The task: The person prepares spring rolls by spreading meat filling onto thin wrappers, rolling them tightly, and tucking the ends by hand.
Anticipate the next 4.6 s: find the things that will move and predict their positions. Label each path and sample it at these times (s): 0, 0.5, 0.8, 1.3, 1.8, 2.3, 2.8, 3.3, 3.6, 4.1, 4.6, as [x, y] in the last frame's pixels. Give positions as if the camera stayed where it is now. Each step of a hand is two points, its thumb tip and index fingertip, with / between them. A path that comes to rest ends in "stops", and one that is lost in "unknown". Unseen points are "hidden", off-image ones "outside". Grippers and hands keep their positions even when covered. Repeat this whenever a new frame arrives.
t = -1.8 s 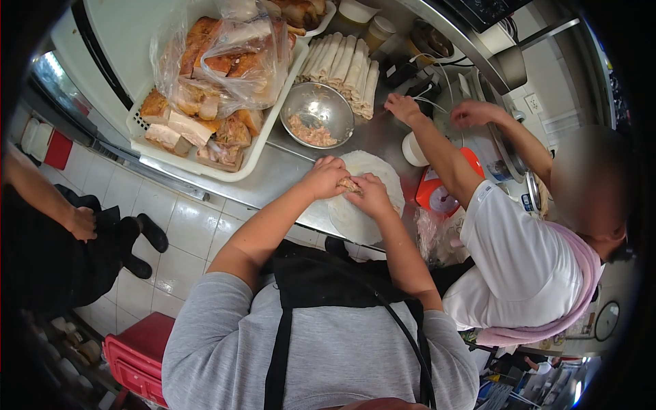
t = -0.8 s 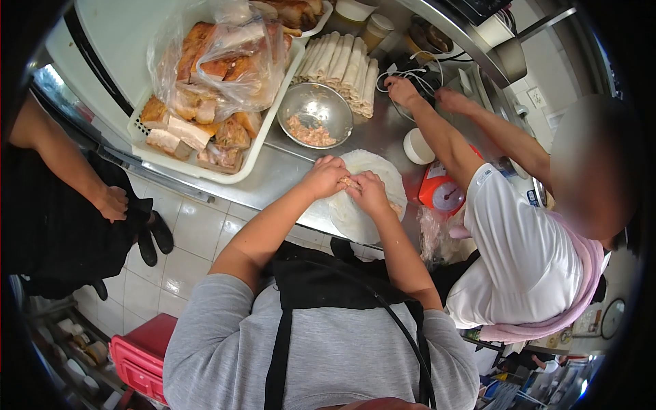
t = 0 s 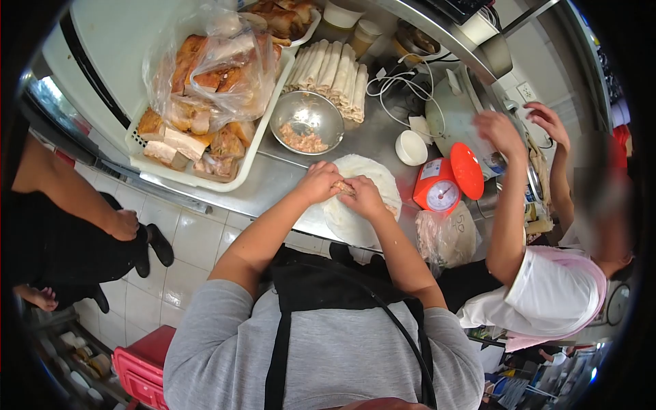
right hand: [344, 196]/[345, 184] [405, 132]/[422, 111] [372, 165]/[377, 145] [340, 196]/[343, 183] [337, 189]/[340, 180] [378, 211]/[382, 201] [384, 216]/[391, 203] stops

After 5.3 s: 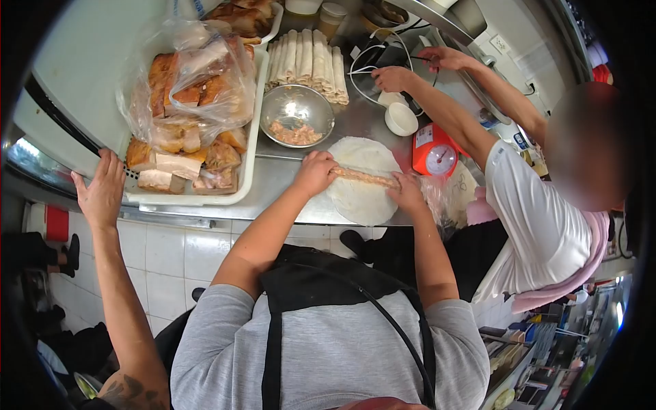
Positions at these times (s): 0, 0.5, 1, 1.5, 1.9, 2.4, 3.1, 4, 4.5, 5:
thin white spring roll wrapper with meat filling: [363, 179] [363, 179] [363, 179] [361, 174] [355, 180] [340, 189] [337, 193] stops
left hand: [333, 176]/[336, 167] [337, 181]/[339, 159] [352, 229]/[363, 206] [356, 198]/[356, 193] [331, 199]/[337, 194] [323, 193]/[317, 193] [318, 195]/[307, 193] [312, 186]/[298, 180] stops
right hand: [390, 192]/[394, 173] [394, 188]/[393, 177] [392, 193]/[395, 173] [373, 205]/[373, 195] [372, 211]/[369, 203] [362, 195]/[363, 185] [338, 215]/[336, 203] [312, 220]/[311, 206] [320, 222]/[322, 208] [315, 221]/[315, 207]

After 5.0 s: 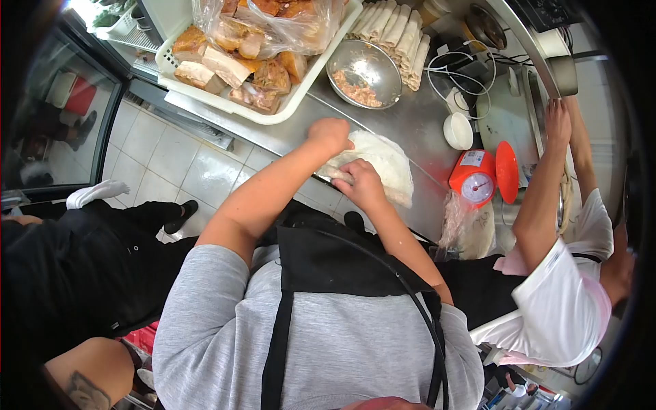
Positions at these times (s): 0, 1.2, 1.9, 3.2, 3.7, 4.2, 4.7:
left hand: [351, 148]/[339, 137] [381, 153]/[379, 132] stops
right hand: [337, 183]/[344, 170] [380, 199]/[386, 188] [391, 204]/[398, 192] [383, 201]/[390, 193] [379, 202]/[388, 193] [373, 197]/[380, 185] [354, 193]/[360, 181]

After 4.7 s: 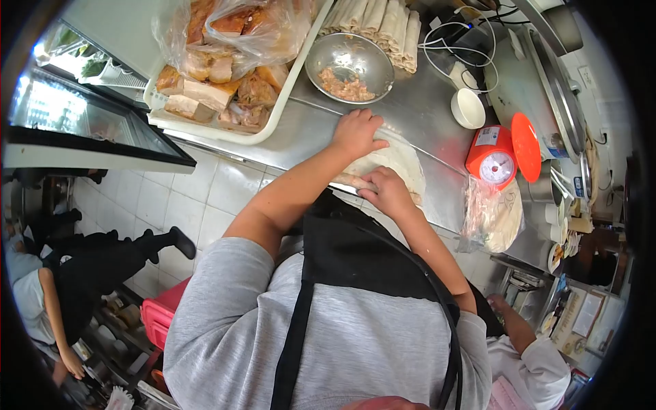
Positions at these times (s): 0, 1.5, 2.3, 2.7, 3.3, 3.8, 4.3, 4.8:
thin white spring roll wrapper with meat filling: [376, 175] [377, 165] [387, 167] [390, 163] stops
left hand: [383, 144]/[378, 124] [367, 181]/[372, 167] [362, 167]/[365, 158] [375, 163]/[377, 156] [382, 169]/[390, 156] stops
right hand: [360, 194]/[365, 181] [378, 187]/[379, 171] [409, 185]/[409, 174] [407, 175]/[409, 163] [437, 141]/[439, 123] [451, 151]/[441, 143] [425, 157]/[408, 153] [472, 136]/[469, 117]

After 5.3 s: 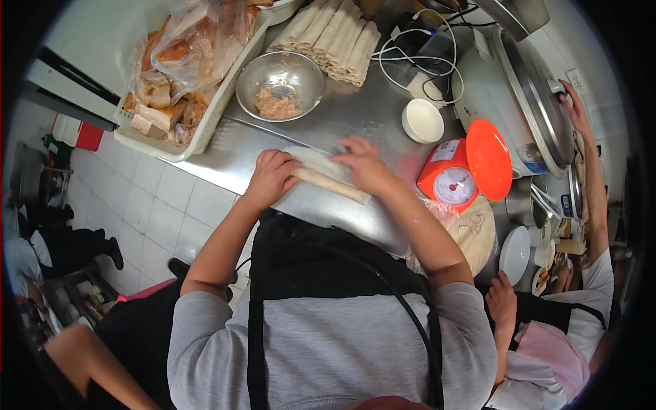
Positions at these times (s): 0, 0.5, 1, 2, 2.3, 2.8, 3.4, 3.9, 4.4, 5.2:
thin white spring roll wrapper with meat filling: [318, 177] [312, 174] [315, 176] [303, 173] [304, 174] [319, 179] [321, 169] [325, 161] [328, 155] [341, 183]
left hand: [297, 181]/[299, 165] [297, 179]/[299, 165] [294, 181]/[297, 161] [278, 174]/[270, 161] [278, 174]/[270, 160] [303, 188]/[304, 174] [310, 165]/[310, 160] [317, 164]/[319, 156] [322, 160]/[324, 150] [324, 188]/[321, 185]
right hand: [353, 169]/[333, 161] [325, 158]/[306, 152] [423, 144]/[421, 123] [303, 158]/[287, 152] [301, 158]/[284, 155] [339, 197]/[339, 179] [338, 182]/[335, 171] [335, 173]/[334, 162] [335, 162]/[335, 151] [360, 192]/[357, 178]

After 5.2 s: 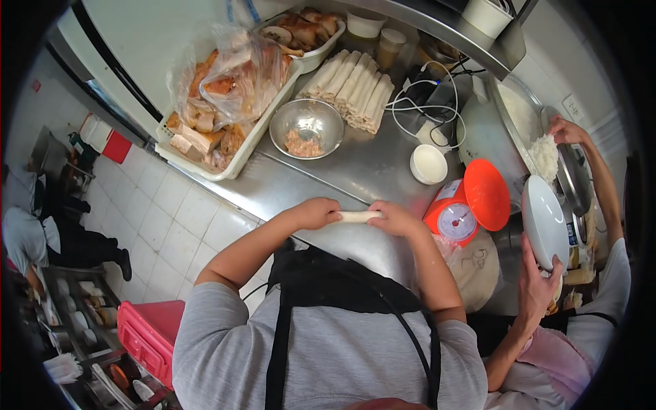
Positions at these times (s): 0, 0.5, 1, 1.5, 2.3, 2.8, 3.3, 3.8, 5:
thin white spring roll wrapper with meat filling: [354, 216] [361, 181] [355, 189] [360, 174] [362, 181] [358, 187] [358, 149] [361, 181] [358, 170]
left hand: [339, 219]/[337, 217] [385, 171]/[386, 156] [379, 190]/[382, 186] [371, 167]/[372, 155] [388, 179]/[384, 175] [384, 169]/[385, 168] [260, 123]/[312, 106] [383, 174]/[385, 162] [365, 165]/[369, 155]
right hand: [370, 225]/[369, 213] [378, 164]/[389, 141] [383, 173]/[375, 163] [371, 163]/[377, 159] [362, 197]/[376, 167] [363, 202]/[370, 160] [408, 162]/[406, 143] [388, 160]/[392, 139] [367, 163]/[370, 159]

